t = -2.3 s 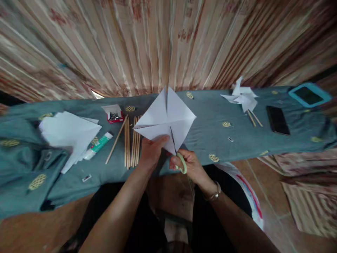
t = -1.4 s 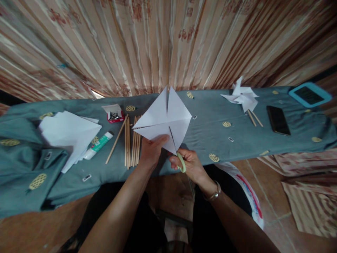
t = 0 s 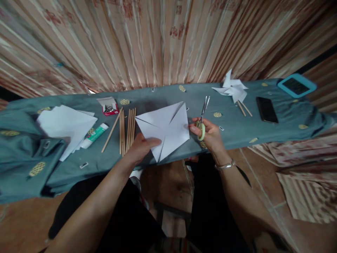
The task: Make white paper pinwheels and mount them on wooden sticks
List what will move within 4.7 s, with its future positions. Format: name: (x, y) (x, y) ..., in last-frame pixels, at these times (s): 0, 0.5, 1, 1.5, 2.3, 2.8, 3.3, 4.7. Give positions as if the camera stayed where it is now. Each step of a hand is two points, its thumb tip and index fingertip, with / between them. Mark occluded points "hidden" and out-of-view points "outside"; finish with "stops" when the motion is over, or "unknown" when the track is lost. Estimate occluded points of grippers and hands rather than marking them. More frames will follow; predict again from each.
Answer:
white paper square with diagonal slits: (166, 129) (174, 122) (160, 120) (142, 107) (148, 108) stops
green-handled scissors: (202, 119) (198, 121) (187, 119) (168, 145) (161, 146) stops
left hand: (163, 142)/(160, 134) (150, 123)/(157, 126) (167, 131)/(161, 125) (148, 118)/(142, 113) (153, 120)/(147, 114) (154, 120)/(147, 112) (154, 120)/(147, 111) (153, 119)/(148, 115)
right hand: (189, 127)/(192, 121) (184, 127)/(188, 123) (172, 127)/(178, 125) (167, 151)/(160, 152) (157, 153)/(156, 158) (156, 153)/(157, 159) (156, 151)/(157, 158) (155, 153)/(157, 156)

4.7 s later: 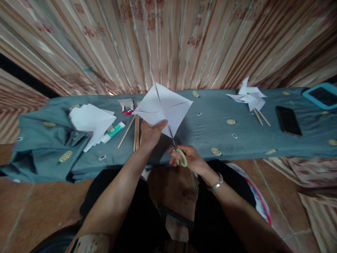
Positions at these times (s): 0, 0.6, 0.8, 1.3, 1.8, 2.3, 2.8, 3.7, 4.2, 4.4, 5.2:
white paper square with diagonal slits: (163, 110) (163, 110) (163, 110) (162, 110) (166, 112) (171, 116) (171, 115) (173, 118) (172, 118) (171, 118) (178, 127)
green-handled scissors: (175, 146) (175, 146) (175, 146) (176, 145) (177, 144) (180, 143) (180, 142) (181, 143) (181, 143) (180, 144) (225, 129)
left hand: (167, 120)/(163, 117) (167, 120)/(163, 118) (168, 120)/(163, 117) (167, 121)/(164, 115) (170, 123)/(164, 118) (173, 128)/(170, 127) (173, 128)/(169, 128) (176, 129)/(172, 130) (175, 129)/(172, 128) (173, 129)/(170, 128) (176, 136)/(175, 132)
right hand: (168, 153)/(169, 156) (168, 153)/(169, 156) (168, 152)/(169, 157) (168, 152)/(171, 156) (169, 150)/(170, 155) (172, 147)/(173, 152) (171, 148)/(174, 153) (172, 147)/(174, 152) (171, 148)/(174, 152) (170, 151)/(172, 151) (218, 136)/(227, 127)

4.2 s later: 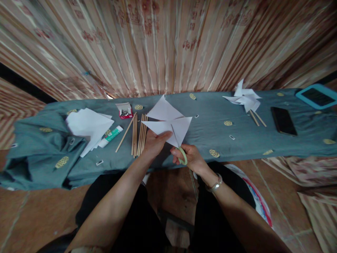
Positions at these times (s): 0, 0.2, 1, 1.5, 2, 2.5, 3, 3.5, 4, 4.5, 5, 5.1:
white paper square with diagonal slits: (170, 122) (169, 121) (176, 130) (167, 129) (170, 133) (170, 133) (170, 134) (171, 134) (168, 134) stops
green-handled scissors: (179, 146) (178, 147) (222, 131) (218, 129) (221, 121) stops
white glue stick cap: (103, 143) (103, 143) (103, 143) (103, 143) (103, 143) (103, 143) (103, 143) (103, 143) (103, 143) (103, 143) (120, 144) (124, 144)
left hand: (172, 132)/(169, 131) (171, 132)/(167, 131) (174, 139)/(173, 135) (168, 138)/(164, 133) (159, 136)/(159, 123) (163, 140)/(167, 134) (164, 142)/(165, 131) (164, 142)/(166, 134) (164, 142)/(167, 134) (165, 143)/(166, 134) (118, 137)/(113, 126) (112, 141)/(108, 131)
right hand: (169, 151)/(172, 156) (168, 154)/(170, 154) (216, 138)/(224, 129) (219, 134)/(224, 127) (217, 130)/(221, 124) (177, 132)/(183, 122) (181, 137)/(185, 124) (195, 139)/(197, 126) (178, 135)/(172, 128) (171, 133)/(168, 127) (174, 131)/(172, 122) (174, 131)/(173, 122)

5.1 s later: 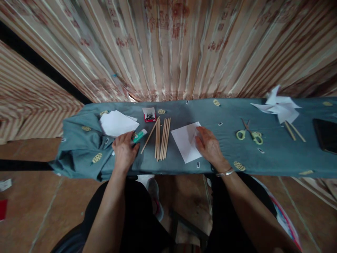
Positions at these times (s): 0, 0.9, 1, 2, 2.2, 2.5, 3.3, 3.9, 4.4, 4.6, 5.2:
green and white glue stick: (138, 138) (194, 146) (193, 144) (203, 154) (203, 154) (203, 154) (197, 134) (207, 127) (207, 128) stops
white glue stick cap: (149, 145) (183, 150) (183, 149) (191, 155) (191, 154) (191, 154) (187, 140) (146, 128) (143, 130) stops
left hand: (137, 142)/(134, 132) (191, 154)/(190, 148) (191, 152)/(191, 147) (196, 159)/(199, 153) (196, 158)/(199, 154) (197, 159)/(199, 155) (194, 145)/(194, 140) (148, 128)/(149, 121) (154, 130)/(155, 121) (183, 146)/(188, 140) (194, 159)/(195, 147)
right hand: (197, 137)/(196, 128) (194, 149)/(190, 143) (197, 147)/(193, 140) (194, 129)/(196, 116) (197, 127)/(197, 117) (199, 121)/(197, 119) (197, 132)/(194, 133) (211, 123)/(207, 126) (212, 124)/(210, 128) (210, 126)/(210, 130) (200, 133)/(203, 131)

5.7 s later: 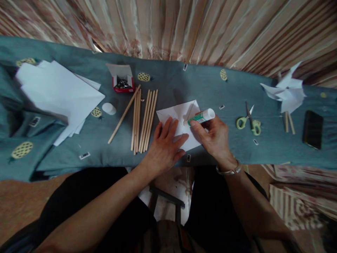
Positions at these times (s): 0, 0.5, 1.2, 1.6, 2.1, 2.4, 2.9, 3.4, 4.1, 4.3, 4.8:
green and white glue stick: (199, 118) (197, 117) (194, 119) (194, 120) (194, 123) (195, 124) (196, 123) (197, 121) (195, 119) (197, 118) (224, 109)
left hand: (186, 153)/(188, 137) (184, 153)/(187, 137) (184, 153)/(188, 137) (185, 153)/(189, 135) (185, 153)/(188, 135) (184, 154)/(188, 136) (183, 154)/(187, 137) (184, 154)/(187, 137) (185, 153)/(187, 137) (184, 153)/(187, 137) (179, 145)/(181, 125)
right hand: (190, 122)/(195, 120) (188, 120)/(192, 119) (186, 123)/(190, 123) (185, 125)/(188, 123) (187, 129)/(188, 125) (187, 130)/(188, 126) (189, 130)/(190, 126) (189, 128)/(191, 125) (187, 125)/(190, 122) (186, 124)/(189, 122) (233, 102)/(215, 110)

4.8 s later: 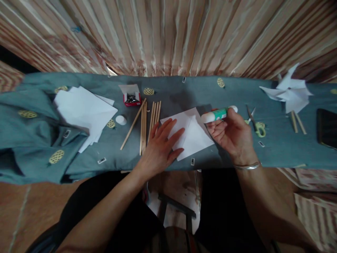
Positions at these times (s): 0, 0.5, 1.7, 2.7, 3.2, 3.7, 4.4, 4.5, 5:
green and white glue stick: (219, 115) (217, 117) (201, 128) (181, 132) (119, 119) (123, 119) stops
white glue stick cap: (121, 120) (120, 119) (183, 126) (166, 134) (109, 128) (115, 130) stops
left hand: (182, 149)/(183, 131) (120, 122)/(120, 114) (185, 132)/(181, 120) (175, 140)/(172, 129) (118, 124)/(114, 119) (169, 151)/(178, 146) (172, 149)/(181, 146) (173, 148)/(180, 146) (174, 149)/(179, 148)
right hand: (227, 107)/(212, 116) (223, 109)/(206, 116) (208, 129)/(205, 123) (194, 137)/(191, 127) (204, 131)/(199, 126) (200, 142)/(192, 137) (189, 157)/(187, 143) stops

